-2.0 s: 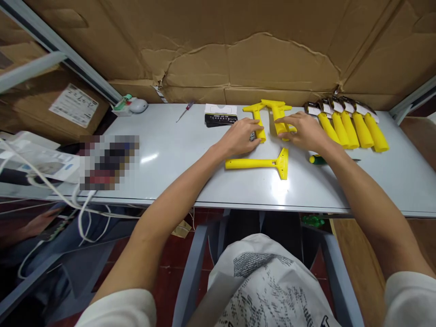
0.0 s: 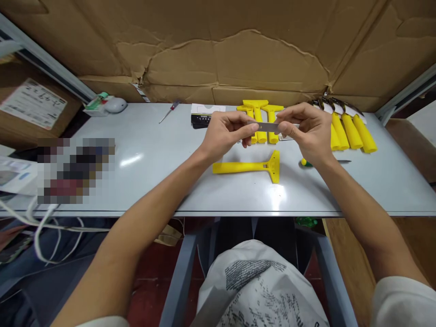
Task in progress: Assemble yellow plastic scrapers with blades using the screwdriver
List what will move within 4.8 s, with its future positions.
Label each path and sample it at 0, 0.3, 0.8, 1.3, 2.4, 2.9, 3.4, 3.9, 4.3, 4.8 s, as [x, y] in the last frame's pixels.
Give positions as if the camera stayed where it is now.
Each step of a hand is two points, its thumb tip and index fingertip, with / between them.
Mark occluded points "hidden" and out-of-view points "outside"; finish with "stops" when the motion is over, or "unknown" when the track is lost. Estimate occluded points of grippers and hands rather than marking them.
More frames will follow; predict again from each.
yellow scraper handle: [251, 167] [251, 167] [251, 167] [251, 167] [251, 167] [256, 166] [255, 162] [256, 156] [250, 158] [243, 137]
steel scraper blade: [268, 127] [264, 123] [261, 124] [260, 124] [274, 117] [291, 118] [284, 154] [281, 144] [280, 146] [268, 121]
left hand: [265, 126]/[257, 130] [260, 118]/[248, 129] [261, 117]/[248, 126] [264, 122]/[252, 124] [255, 125]/[258, 120] [264, 153]/[275, 128] [262, 162]/[268, 148] [268, 152]/[267, 145] [260, 148]/[273, 147] [246, 133]/[268, 123]
right hand: [273, 126]/[277, 119] [278, 127]/[280, 116] [268, 132]/[271, 123] [265, 132]/[271, 129] [284, 118]/[297, 99] [293, 100]/[295, 113] [271, 145]/[287, 145] [270, 134]/[281, 142] [269, 134]/[279, 142] [282, 115]/[281, 131]

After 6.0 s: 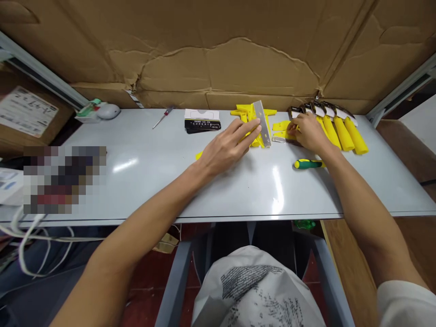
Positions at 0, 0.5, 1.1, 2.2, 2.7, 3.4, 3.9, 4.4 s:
yellow scraper handle: [237, 138] [236, 139] [240, 145] [236, 149] [239, 147] [240, 150] stops
steel scraper blade: [262, 124] [262, 125] [268, 136] [262, 142] [262, 142] [262, 143] [259, 144] [262, 141]
yellow clamp plate: [283, 125] [300, 111] [273, 131] [257, 142] stops
left hand: [244, 139]/[266, 127] [240, 141]/[264, 133] [245, 146]/[265, 142] [264, 142]/[254, 132] [267, 146]/[256, 140] [264, 148]/[254, 142] [263, 147]/[250, 140] [263, 151]/[251, 139]
right hand: [292, 131]/[288, 131] [297, 119]/[303, 105] [267, 138]/[277, 134] [256, 140]/[262, 147] [255, 146]/[258, 141] [255, 147]/[259, 145] [257, 146]/[259, 145] [253, 146]/[259, 141]

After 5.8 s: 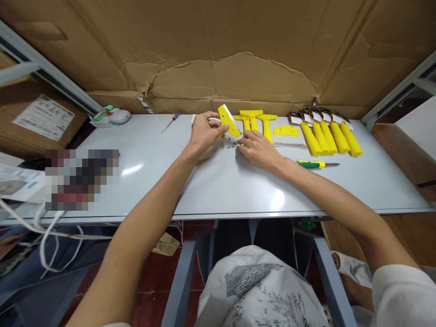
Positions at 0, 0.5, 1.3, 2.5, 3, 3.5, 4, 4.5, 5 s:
yellow scraper handle: [213, 142] [209, 141] [243, 151] [217, 136] [226, 140] [238, 149] [241, 151] [239, 149] [240, 147]
steel scraper blade: [232, 119] [227, 117] [268, 144] [236, 118] [248, 129] [259, 140] [262, 145] [261, 143] [261, 139]
yellow clamp plate: [228, 122] [222, 119] [262, 145] [231, 121] [242, 131] [254, 142] [256, 145] [255, 143] [256, 139]
left hand: [232, 128]/[223, 119] [229, 124]/[218, 117] [268, 152]/[250, 137] [237, 127]/[225, 118] [246, 139]/[238, 128] [262, 149]/[251, 139] [266, 149]/[252, 143] [266, 147]/[249, 142] [263, 143]/[251, 142]
right hand: [243, 147]/[242, 153] [230, 149]/[231, 156] [255, 140]/[259, 138] [243, 149]/[242, 155] [254, 138]/[252, 141] [255, 136]/[253, 138] [250, 138]/[256, 133] [252, 137]/[255, 136] [251, 141]/[260, 134]

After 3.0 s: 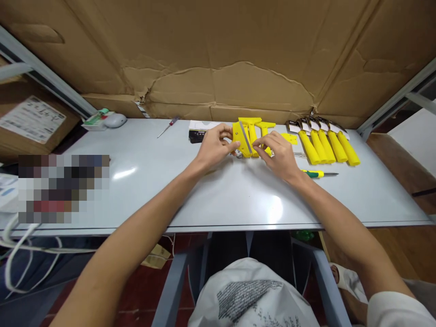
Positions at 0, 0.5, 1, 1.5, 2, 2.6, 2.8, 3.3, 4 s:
yellow scraper handle: [223, 148] [236, 158] [238, 160] [237, 158] [238, 156] [230, 151] [231, 155] [230, 154] [228, 154]
steel scraper blade: [246, 137] [258, 149] [260, 154] [259, 153] [260, 148] [260, 141] [265, 153] [263, 156] [262, 155]
yellow clamp plate: [240, 139] [253, 151] [255, 154] [254, 153] [255, 148] [253, 142] [262, 155] [259, 158] [257, 156]
green and yellow screwdriver: [315, 174] [315, 174] [315, 174] [315, 174] [315, 174] [310, 172] [317, 149] [308, 136] [285, 161]
left hand: [244, 147]/[236, 136] [260, 158]/[250, 148] [265, 159]/[250, 151] [264, 157]/[248, 151] [262, 153]/[249, 150] [254, 144]/[243, 143] [256, 163]/[248, 158] [254, 162]/[251, 165] [255, 161]/[250, 162]
right hand: [253, 147]/[250, 149] [254, 145]/[251, 147] [248, 147]/[255, 142] [250, 147]/[253, 145] [249, 150]/[258, 143] [307, 179]/[299, 168] [298, 156]/[306, 132] [296, 127]/[295, 111] [271, 159]/[271, 149]

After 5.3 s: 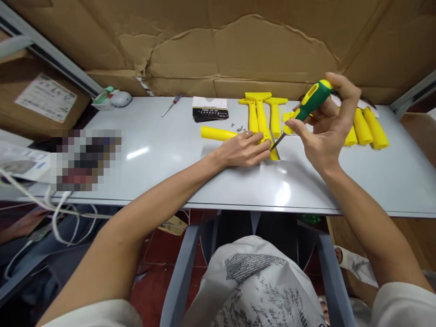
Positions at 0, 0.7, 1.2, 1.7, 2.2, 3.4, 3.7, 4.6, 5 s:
green and yellow screwdriver: [305, 109] [297, 118] [301, 115] [293, 117] [300, 117] [299, 116] [296, 114] [307, 112] [309, 107]
right hand: [291, 122]/[322, 70] [302, 120]/[315, 96] [317, 116]/[318, 74] [306, 117]/[312, 91] [313, 117]/[325, 90] [283, 135]/[308, 83] [285, 133]/[302, 77] [292, 132]/[297, 91] [290, 124]/[299, 93]

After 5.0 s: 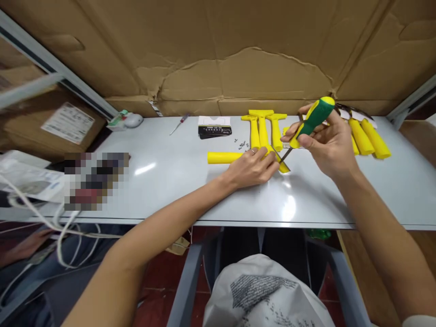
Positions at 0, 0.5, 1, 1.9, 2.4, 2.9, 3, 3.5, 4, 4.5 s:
yellow scraper handle: [248, 159] [235, 142] [243, 150] [214, 138] [213, 139] [222, 139] [230, 137] [243, 142] [237, 136] [209, 126]
steel scraper blade: [283, 161] [264, 125] [271, 134] [229, 107] [227, 108] [241, 111] [254, 117] [268, 128] [260, 119] [214, 92]
yellow clamp plate: [279, 162] [257, 127] [264, 139] [225, 111] [223, 112] [237, 116] [248, 121] [261, 130] [253, 123] [212, 100]
green and yellow screwdriver: [309, 125] [312, 134] [303, 149] [300, 156] [307, 160] stops
left hand: [273, 158]/[269, 164] [257, 132]/[252, 133] [270, 136]/[258, 152] [231, 111]/[228, 118] [233, 112]/[222, 120] [249, 117]/[239, 124] [260, 124]/[250, 130] [276, 135]/[263, 139] [265, 124]/[249, 125] [218, 101]/[207, 100]
right hand: [291, 140]/[298, 111] [290, 140]/[296, 129] [268, 153]/[276, 155] [295, 162]/[286, 150] [234, 152]/[235, 159] [265, 124]/[269, 131] [270, 123]/[276, 127] [262, 144]/[267, 144] [276, 114]/[266, 144] [240, 140]/[237, 146]

